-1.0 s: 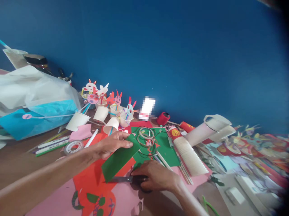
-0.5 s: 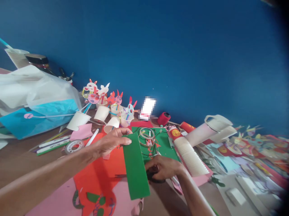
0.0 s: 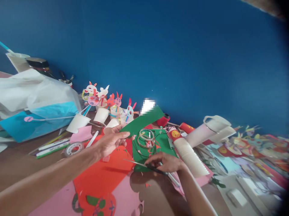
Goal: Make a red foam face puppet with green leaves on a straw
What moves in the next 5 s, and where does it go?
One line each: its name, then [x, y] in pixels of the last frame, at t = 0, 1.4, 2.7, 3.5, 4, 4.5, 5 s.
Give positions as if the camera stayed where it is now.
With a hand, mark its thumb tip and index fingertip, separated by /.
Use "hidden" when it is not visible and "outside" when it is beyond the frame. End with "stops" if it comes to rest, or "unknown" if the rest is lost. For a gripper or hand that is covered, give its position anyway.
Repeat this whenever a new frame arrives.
black-handled scissors: [148, 167] [140, 153] [138, 156] stops
green foam strip: [142, 122] [145, 129] [142, 135] [147, 137] [147, 138] [148, 143] [149, 147]
left hand: [131, 134]/[129, 131] [135, 142]/[134, 141] [133, 145]/[131, 145] [133, 142]/[131, 146] [133, 143]/[131, 147] [133, 145]/[131, 150] [133, 148]/[130, 151]
right hand: [155, 177]/[146, 167] [144, 166]/[139, 157] [140, 165]/[135, 158] [141, 163]/[136, 157] [141, 163]/[136, 158] [143, 162]/[137, 159] [145, 161]/[141, 172]

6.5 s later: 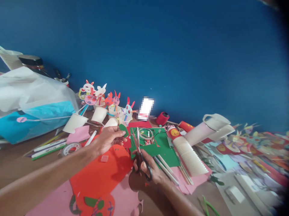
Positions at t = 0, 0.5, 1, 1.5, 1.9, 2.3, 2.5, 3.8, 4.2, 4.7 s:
small green foam leaf: [124, 130] [127, 134] [127, 135] [128, 136] [128, 136] [128, 136] [128, 136] [129, 139] stops
left hand: [127, 133]/[126, 134] [129, 137]/[126, 138] [130, 137]/[126, 138] [130, 139]/[125, 141] [132, 139]/[126, 142] [131, 140]/[126, 142] [131, 139]/[127, 141] [133, 143]/[130, 146] stops
right hand: [143, 165]/[134, 156] [137, 168]/[132, 158] stops

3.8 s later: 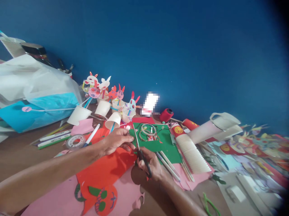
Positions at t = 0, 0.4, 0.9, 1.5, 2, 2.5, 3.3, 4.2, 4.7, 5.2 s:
small green foam leaf: [132, 134] [132, 134] [133, 136] [133, 139] [133, 141] [133, 143] [132, 145] [133, 147] [131, 148] [129, 149]
left hand: [136, 138]/[133, 141] [137, 139]/[133, 142] [136, 138]/[133, 142] [135, 139]/[131, 143] [136, 141]/[132, 145] [136, 140]/[131, 145] [134, 142]/[131, 147] [134, 142]/[129, 146] [133, 143]/[128, 146] [130, 144]/[125, 148]

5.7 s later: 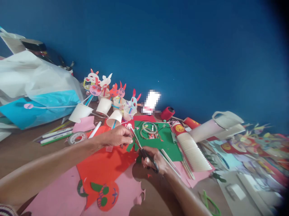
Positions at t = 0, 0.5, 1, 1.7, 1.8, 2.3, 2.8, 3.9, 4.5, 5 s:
black-handled scissors: [142, 150] [145, 147] [128, 165] [127, 177] [127, 177] [125, 182] stops
green foam strip: [153, 144] [153, 144] [153, 144] [153, 144] [153, 144] [150, 138] [165, 129] [166, 136] [144, 181] [144, 181]
small green foam leaf: [130, 146] [130, 135] [121, 111] [121, 111] [121, 111] [120, 107] [118, 106] hidden [126, 159] hidden
left hand: [131, 142]/[127, 146] [133, 129]/[128, 135] [123, 111]/[120, 115] [123, 113]/[121, 114] [123, 113]/[121, 112] [122, 110]/[120, 111] [122, 108]/[122, 108] [129, 151]/[128, 152] [128, 156]/[128, 161] [124, 185]/[129, 189]
right hand: [146, 160]/[138, 155] [144, 158]/[138, 150] [140, 175]/[132, 162] [135, 186]/[130, 174] [133, 186]/[128, 174] [155, 144]/[149, 139] [168, 133]/[165, 132] [169, 144]/[163, 134] [151, 168]/[151, 169] [145, 137]/[143, 138]

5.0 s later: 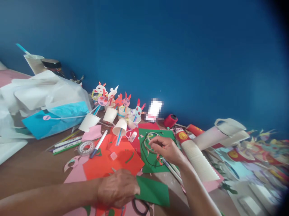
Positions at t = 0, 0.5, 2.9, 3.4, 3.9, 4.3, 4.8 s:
paper cup with blue straw: [120, 128] [120, 128] [122, 126] [113, 123] [103, 119] [105, 122] [106, 122]
right hand: [151, 145]/[149, 147] [155, 136]/[154, 139] [144, 148]/[143, 151] [144, 147]/[143, 150] [143, 149]/[141, 151] [142, 150]/[140, 153] [121, 179]/[119, 172]

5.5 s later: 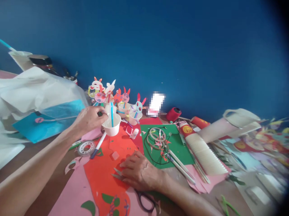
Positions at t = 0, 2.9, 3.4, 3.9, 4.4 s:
paper cup with blue straw: [112, 125] [117, 133] stops
right hand: [123, 181]/[118, 176] outside [88, 213]/[80, 204] [105, 215]/[106, 199] [115, 207]/[116, 203]

